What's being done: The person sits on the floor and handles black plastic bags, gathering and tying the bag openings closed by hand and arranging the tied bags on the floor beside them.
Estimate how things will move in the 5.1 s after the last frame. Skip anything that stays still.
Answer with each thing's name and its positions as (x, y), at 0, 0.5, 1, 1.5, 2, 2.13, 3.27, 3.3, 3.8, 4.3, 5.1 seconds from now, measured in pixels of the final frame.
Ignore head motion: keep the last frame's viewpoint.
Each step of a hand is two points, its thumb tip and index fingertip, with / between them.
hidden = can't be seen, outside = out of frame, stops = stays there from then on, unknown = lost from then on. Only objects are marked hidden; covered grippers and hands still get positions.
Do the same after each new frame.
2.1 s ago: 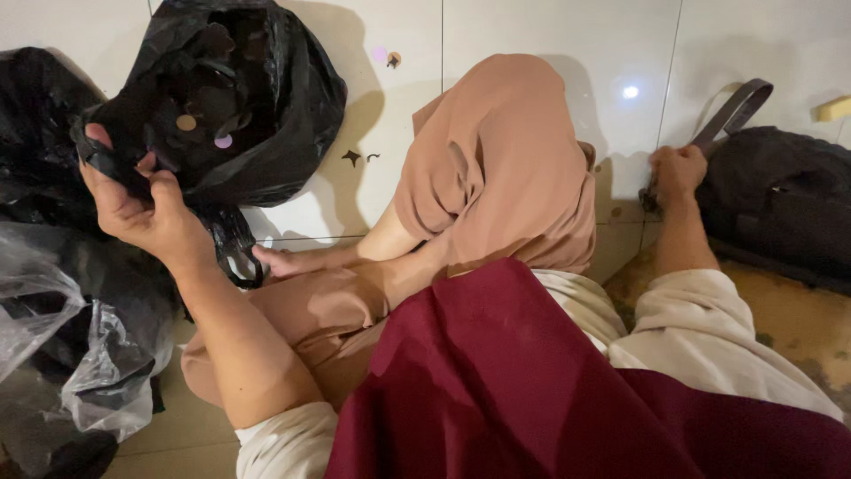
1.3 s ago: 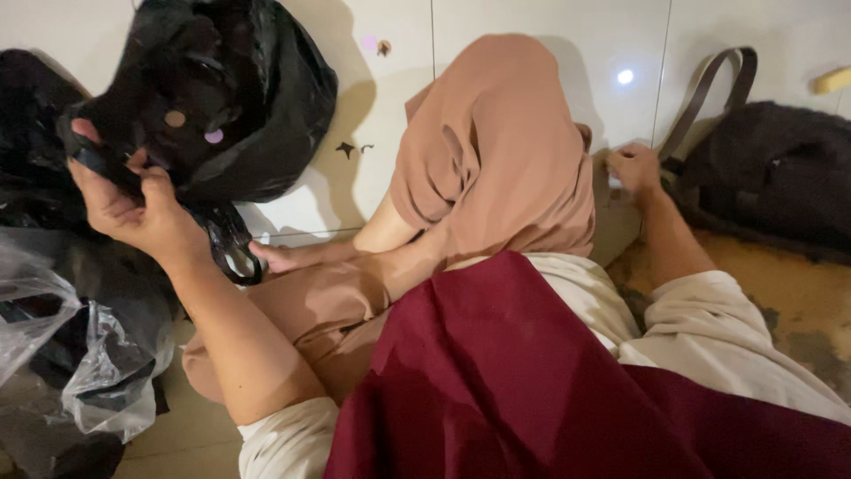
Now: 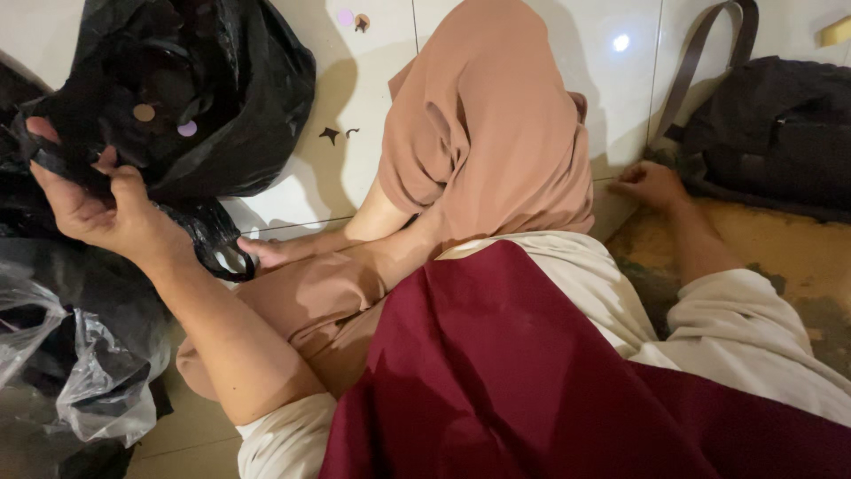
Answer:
left hand: (107, 161)/(54, 125) (112, 166)/(54, 132) (120, 172)/(58, 131) (109, 163)/(48, 124) (111, 164)/(50, 125) (114, 167)/(50, 126) (139, 163)/(75, 117) (140, 162)/(76, 117) (147, 161)/(94, 117) (146, 158)/(87, 111) (150, 157)/(85, 106)
right hand: (606, 186)/(623, 178) (615, 174)/(617, 169) (608, 171)/(615, 169) (590, 190)/(600, 179) (597, 183)/(598, 193) (590, 185)/(593, 194) (578, 186)/(587, 192) (579, 186)/(587, 193) (569, 159)/(576, 163) outside (364, 17)/(363, 13)

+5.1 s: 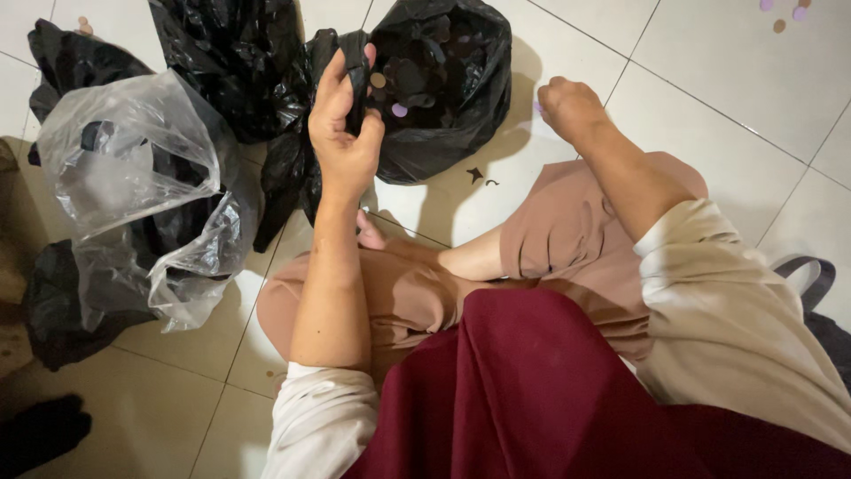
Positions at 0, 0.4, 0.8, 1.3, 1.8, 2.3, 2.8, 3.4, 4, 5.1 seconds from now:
black plastic bag of scraps: (432, 87) (439, 88) (441, 83) (433, 80) (448, 78) (459, 108) (409, 201) (422, 192) (420, 186) (418, 185)
left hand: (370, 115)/(370, 57) (377, 117)/(379, 60) (384, 117)/(389, 64) (402, 100)/(389, 59) (369, 96)/(362, 93) (390, 171)/(382, 131) (480, 218)/(480, 187) (504, 240)/(493, 220) (506, 233)/(479, 219) (507, 227)/(475, 209)
right hand: (543, 105)/(545, 103) (542, 111)/(537, 100) (521, 140)/(523, 126) (564, 82)/(549, 77) (519, 46)/(550, 41) (582, 78)/(606, 40) (497, 215)/(468, 195) (515, 208)/(500, 185) (513, 200)/(498, 185) (496, 200)/(496, 186)

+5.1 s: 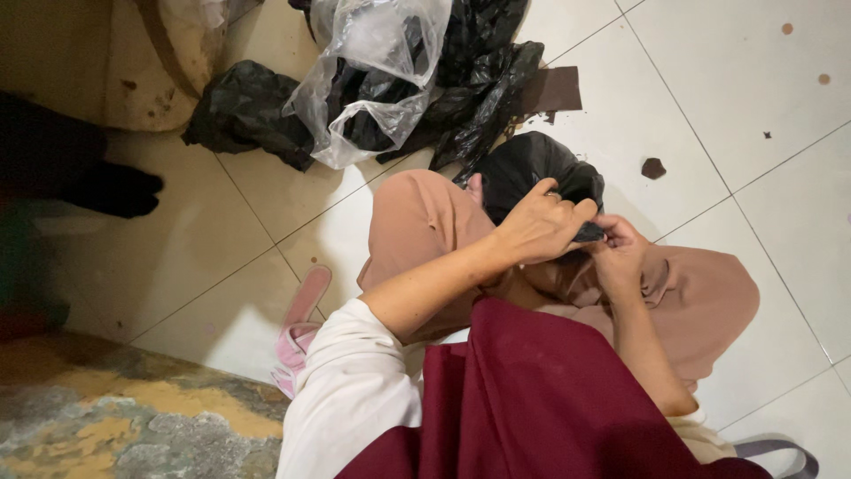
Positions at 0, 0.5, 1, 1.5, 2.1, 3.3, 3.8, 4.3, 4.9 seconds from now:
left hand: (597, 241)/(580, 215) (604, 243)/(577, 219) (576, 222)/(575, 209) (589, 203)/(598, 198) (586, 184)/(584, 191) unknown
right hand: (583, 230)/(590, 219) (591, 226)/(594, 220) (580, 239)/(585, 234) (604, 195)/(598, 188) (600, 197)/(600, 198) (605, 201)/(609, 200) (603, 205)/(607, 201) (594, 197)/(603, 195) (609, 188)/(611, 180)

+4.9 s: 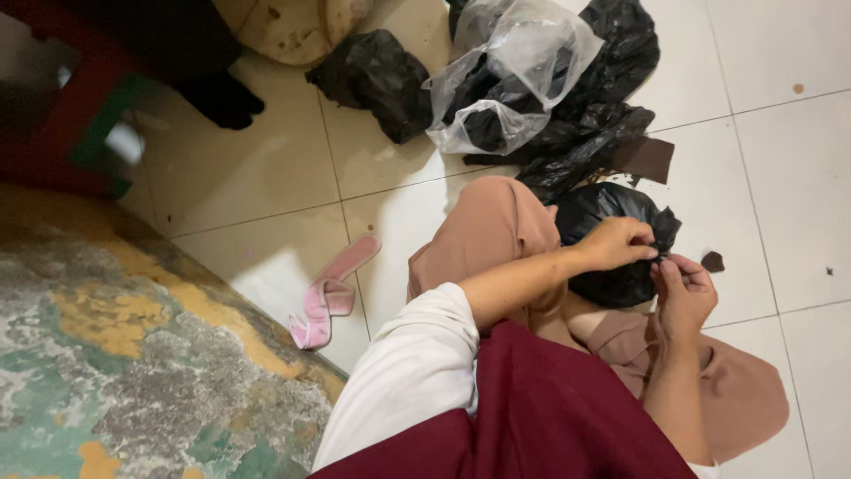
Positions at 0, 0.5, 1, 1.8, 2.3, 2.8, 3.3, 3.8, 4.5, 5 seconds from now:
black plastic bag of scraps: (612, 242) (614, 240) (610, 241) (612, 237) (610, 239) (616, 236) (676, 101) (489, 129) (477, 134) (457, 140)
clear plastic bag: (512, 77) (512, 77) (512, 77) (512, 77) (512, 77) (512, 77) (511, 96) (524, 107) (493, 126) (487, 138)
left hand: (659, 253)/(653, 242) (665, 277)/(674, 256) (683, 243)/(673, 228) (670, 252)/(661, 238) (653, 272)/(654, 254) (458, 127)/(457, 106) (535, 186)/(507, 103) (445, 139)/(430, 94) (423, 145)/(426, 144) (412, 157)/(405, 159)
right hand: (669, 263)/(673, 257) (695, 255)/(699, 252) (662, 261)/(672, 259) (670, 255)/(675, 247) (676, 258)/(682, 252) (636, 253)/(649, 245) (707, 144)/(682, 102) (516, 170)/(511, 154) (518, 169)/(507, 120) (607, 130)/(615, 132)

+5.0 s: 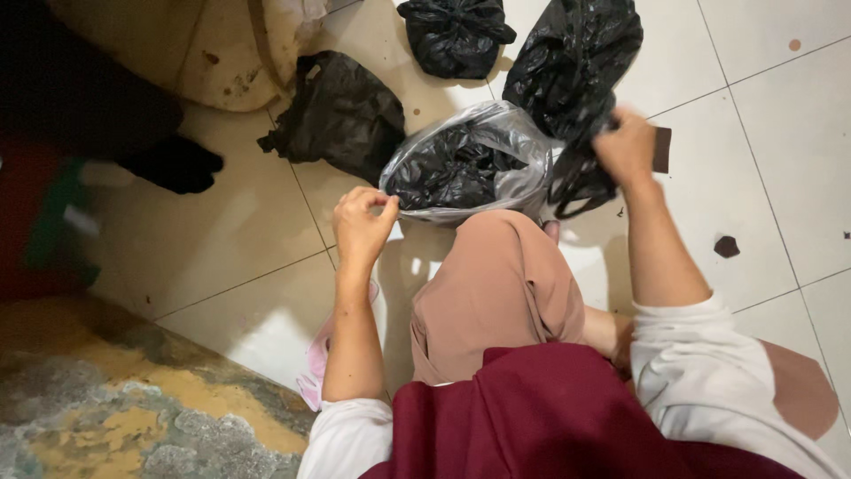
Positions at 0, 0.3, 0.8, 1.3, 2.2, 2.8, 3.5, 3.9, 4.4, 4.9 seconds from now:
small crumpled black plastic bag: (339, 114) (339, 114) (341, 112) (554, 117) (738, 314) (741, 285) (720, 292) (722, 323) (742, 250) outside
flat empty black plastic bag: (585, 162) (568, 146) (635, 128) (713, 331) (710, 399) (754, 387) outside hidden hidden hidden
partly filled black plastic bag: (574, 60) (577, 50) (634, 67) (641, 293) (678, 354) (678, 354) (678, 354) (678, 354) (678, 354) (658, 290)
left hand: (395, 198)/(388, 201) (364, 173)/(335, 160) (341, 124)/(329, 115) (501, 195)/(498, 154) (691, 294)/(705, 277) (680, 284)/(690, 289) (639, 293)/(711, 245) (689, 407)/(764, 410) (677, 246)/(661, 171) (669, 297)/(654, 242)
right hand: (597, 125)/(606, 125) (566, 129)/(570, 42) (663, 95)/(672, 82) (715, 296)/(708, 262) (734, 336)/(754, 338) (790, 339)/(815, 346) outside (706, 311)/(710, 278) (793, 371)/outside outside

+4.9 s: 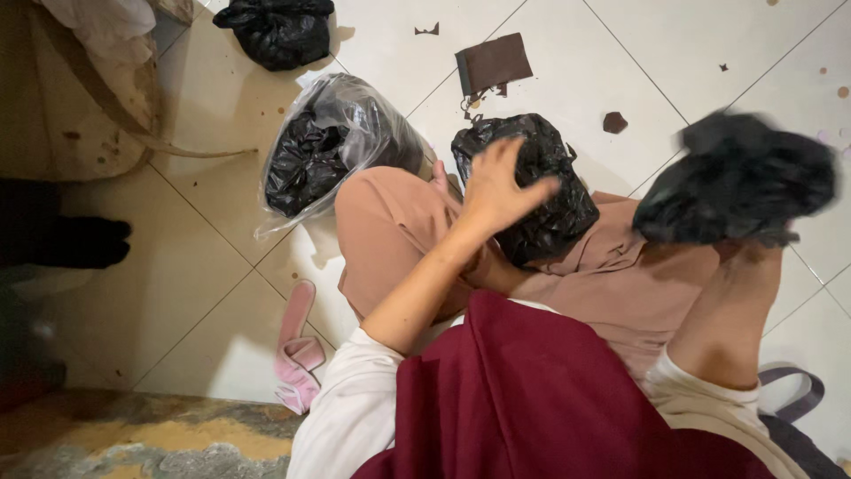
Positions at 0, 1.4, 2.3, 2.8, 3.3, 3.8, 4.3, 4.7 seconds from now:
small crumpled black plastic bag: (738, 180) (615, 222) (616, 227) (603, 216) (591, 220) (584, 219) (575, 237) (622, 234)
partly filled black plastic bag: (529, 186) (521, 189) (512, 181) (507, 179) (495, 178) (507, 176) (490, 179) (510, 200)
left hand: (553, 189)/(525, 144) (547, 190)/(543, 175) (546, 206)/(555, 184) (543, 196)/(537, 192) (542, 212)/(540, 207) (535, 198)/(535, 191) (527, 199)/(537, 180) (509, 185)/(515, 166)
right hand: (723, 159)/(731, 144) (640, 171)/(634, 173) (608, 199)/(602, 184) (603, 199)/(601, 184) (587, 203)/(592, 179) (586, 202)/(589, 185) (572, 214)/(567, 201) (641, 198)/(627, 196)

